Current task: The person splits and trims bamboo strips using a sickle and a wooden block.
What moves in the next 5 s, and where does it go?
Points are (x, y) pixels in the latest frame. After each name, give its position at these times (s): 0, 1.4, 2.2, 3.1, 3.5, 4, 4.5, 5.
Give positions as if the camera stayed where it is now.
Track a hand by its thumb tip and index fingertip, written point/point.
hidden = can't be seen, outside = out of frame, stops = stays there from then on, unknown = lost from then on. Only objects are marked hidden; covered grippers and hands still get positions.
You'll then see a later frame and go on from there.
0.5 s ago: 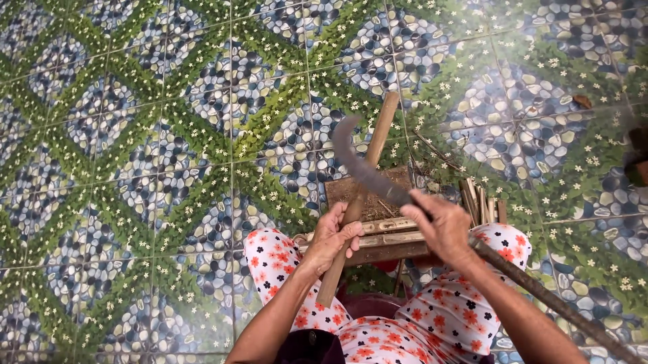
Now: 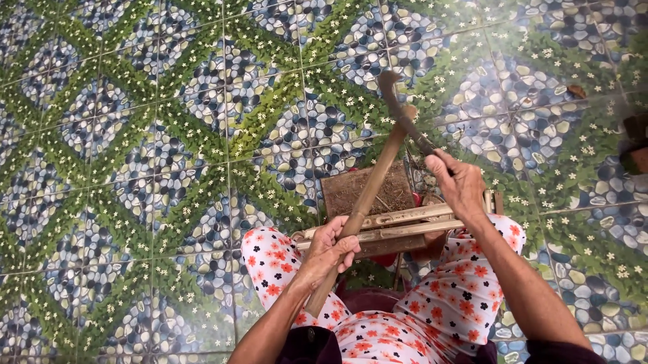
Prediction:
long-handled curved sickle: (451, 177) (453, 225) (459, 223) (454, 221) (466, 186) (458, 200) (456, 210) (470, 197)
flat brown bamboo strip: (361, 207) (367, 211) (366, 196) (375, 199) (372, 210) (364, 198) (377, 199) (373, 199)
left hand: (356, 238)/(359, 226) (358, 220)/(376, 222) (359, 223)/(360, 213) (366, 234)/(369, 219) (361, 246)/(364, 228) (359, 228)/(362, 205) (360, 236)/(365, 217) (359, 230)/(365, 217)
right hand: (429, 161)/(433, 157) (403, 201)/(406, 188) (414, 199)/(419, 187) (408, 208)/(416, 191) (442, 172)/(446, 159) (437, 189)/(439, 174) (421, 192)/(426, 186) (445, 181)/(448, 170)

